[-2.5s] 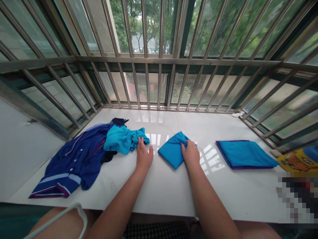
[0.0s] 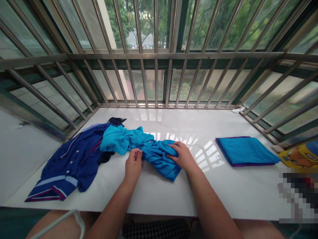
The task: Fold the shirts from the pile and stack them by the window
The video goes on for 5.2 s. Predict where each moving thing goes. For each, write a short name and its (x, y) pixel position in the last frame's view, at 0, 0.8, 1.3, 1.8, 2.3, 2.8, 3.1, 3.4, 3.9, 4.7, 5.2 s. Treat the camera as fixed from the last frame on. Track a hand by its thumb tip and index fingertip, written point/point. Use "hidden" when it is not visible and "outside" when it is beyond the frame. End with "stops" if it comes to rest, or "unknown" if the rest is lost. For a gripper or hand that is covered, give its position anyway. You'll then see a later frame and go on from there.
teal-blue T-shirt with small white logo: (161, 158) (93, 149) (94, 160) (68, 160) stops
teal-blue T-shirt with white marathon print: (247, 150) (247, 150) (247, 150) (247, 149) (205, 145) (164, 152) (170, 151) (172, 151) (170, 153) (158, 151) (157, 174)
left hand: (141, 151)/(140, 152) (83, 122)/(70, 116) (134, 165)/(134, 154) (123, 147)/(122, 144) (155, 147)/(157, 149) (154, 149)/(151, 141) (155, 151)/(152, 146) (161, 155)/(159, 154) (154, 150)/(154, 156) (127, 146)/(128, 144) (121, 178)/(123, 178)
right hand: (170, 152)/(171, 145) (190, 139)/(189, 139) (192, 140)/(191, 139) (224, 149)/(230, 149) (191, 144)/(192, 147) (177, 145)/(181, 144) (186, 142)/(187, 142) (177, 145)/(176, 144) (171, 148)/(169, 144) (178, 144)/(176, 145) (185, 185)/(187, 187)

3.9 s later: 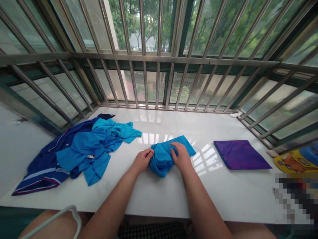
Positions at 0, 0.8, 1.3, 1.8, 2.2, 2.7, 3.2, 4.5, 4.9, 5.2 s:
teal-blue T-shirt with white marathon print: (170, 155) (157, 152) (156, 175) (156, 176) (156, 182) (156, 183) (171, 187) (93, 143) stops
purple T-shirt: (241, 155) (241, 155) (241, 155) (241, 155) (241, 155) (241, 155) (241, 155) (184, 174) (181, 175) (184, 177)
left hand: (154, 151)/(154, 157) (127, 146)/(128, 144) (119, 178)/(122, 178) (141, 159)/(143, 158) (140, 135)/(139, 132) (143, 156)/(139, 157) unknown
right hand: (171, 149)/(169, 145) (177, 146)/(176, 147) (183, 187)/(185, 189) (180, 182)/(178, 184) (184, 185)/(183, 184) (168, 173)/(167, 175) outside (174, 182)/(172, 178) (200, 183)/(206, 185) (188, 176)/(187, 174)

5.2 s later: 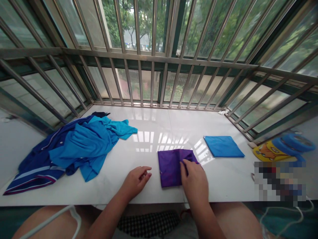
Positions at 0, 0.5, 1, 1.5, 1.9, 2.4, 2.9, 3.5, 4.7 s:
purple T-shirt: (176, 167) (152, 175) (157, 181) (154, 176) (155, 175) (154, 170) (142, 156) (97, 137) (97, 137)
blue gradient Yantai Marathon T-shirt: (223, 147) (223, 147) (223, 147) (223, 147) (223, 147) (223, 147) (223, 147) (209, 152) (154, 166)
left hand: (149, 172)/(151, 170) (124, 164)/(123, 163) (136, 188)/(135, 190) (145, 166)/(146, 163) (142, 152)/(142, 150) (149, 172)/(150, 156) (120, 148)/(124, 138) (139, 165)/(143, 159) (128, 159)/(124, 157)
right hand: (181, 166)/(179, 164) (164, 187)/(160, 172) (176, 175)/(175, 177) (164, 164)/(162, 158) (170, 153)/(169, 149) (163, 165)/(160, 166) (184, 155)/(183, 155) (195, 158)/(194, 160) (171, 167)/(168, 159)

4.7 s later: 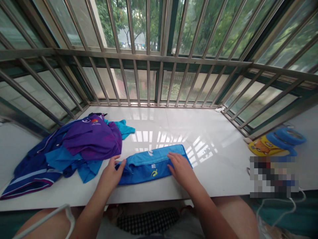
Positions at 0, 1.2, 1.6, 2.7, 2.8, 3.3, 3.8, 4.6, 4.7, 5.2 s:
teal-blue T-shirt with small white logo: (61, 159) (61, 159) (61, 159) (61, 159) (61, 159) (61, 159) (77, 139) hidden hidden hidden
teal-blue T-shirt with white marathon print: (88, 170) (88, 170) (88, 170) (88, 170) (88, 170) (88, 170) (110, 150) (112, 149) stops
purple T-shirt: (94, 138) (94, 138) (94, 138) (94, 138) (94, 138) (94, 138) (115, 131) (115, 131) (118, 134) (118, 134)
blue gradient Yantai Marathon T-shirt: (153, 165) (152, 160) (151, 177) (107, 127) (104, 124) (99, 126) (110, 118) (110, 118) (110, 117) (113, 117)
navy polo shirt with striped trim: (34, 165) (34, 165) (34, 165) (34, 165) (34, 165) (34, 165) (62, 150) (65, 145) (62, 149) (62, 149)
light turquoise shirt: (125, 129) (125, 129) (125, 129) (125, 129) (125, 129) (125, 129) (135, 119) stops
left hand: (127, 159)/(123, 156) (133, 158)/(135, 154) (126, 186)/(127, 189) unknown
right hand: (170, 165)/(166, 158) (172, 157)/(171, 159) (180, 184)/(179, 183) (176, 177)/(173, 176) (173, 176)/(170, 176) (170, 178)/(168, 170) stops

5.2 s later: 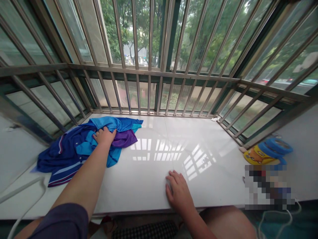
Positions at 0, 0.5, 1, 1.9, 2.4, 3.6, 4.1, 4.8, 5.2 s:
blue gradient Yantai Marathon T-shirt: (114, 125) (114, 126) (114, 126) (114, 126) (112, 127) (146, 168) (145, 178) (144, 182) (144, 185)
left hand: (116, 129)/(106, 130) (115, 137)/(106, 131) (123, 167)/(118, 157) (110, 154)/(109, 162) (101, 129)/(97, 132) (140, 183)/(138, 181) outside (116, 176)/(113, 174) (121, 172)/(112, 166)
right hand: (169, 186)/(166, 179) (169, 185)/(166, 179) (169, 185)/(166, 179) (169, 185)/(166, 179) (170, 185)/(166, 179) (166, 188)/(163, 182) (169, 198)/(169, 197) (169, 202)/(169, 188) (167, 185)/(162, 179)

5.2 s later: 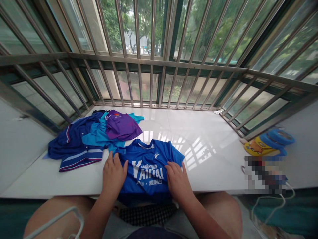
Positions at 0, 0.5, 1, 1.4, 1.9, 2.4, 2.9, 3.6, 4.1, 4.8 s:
blue gradient Yantai Marathon T-shirt: (148, 171) (150, 170) (168, 169) (165, 168) (163, 165) (164, 166) (164, 164) (162, 164) stops
left hand: (126, 159)/(117, 154) (124, 149)/(124, 149) (147, 149)/(148, 142) (158, 150)/(156, 141) (153, 146)/(151, 137) unknown
right hand: (169, 171)/(165, 166) (175, 147)/(175, 146) (183, 151)/(184, 143) (170, 150)/(171, 142) (195, 153)/(196, 149) (201, 154)/(205, 152) (201, 151)/(204, 150) (192, 159)/(192, 156) (182, 166)/(179, 163) (194, 161)/(194, 163)

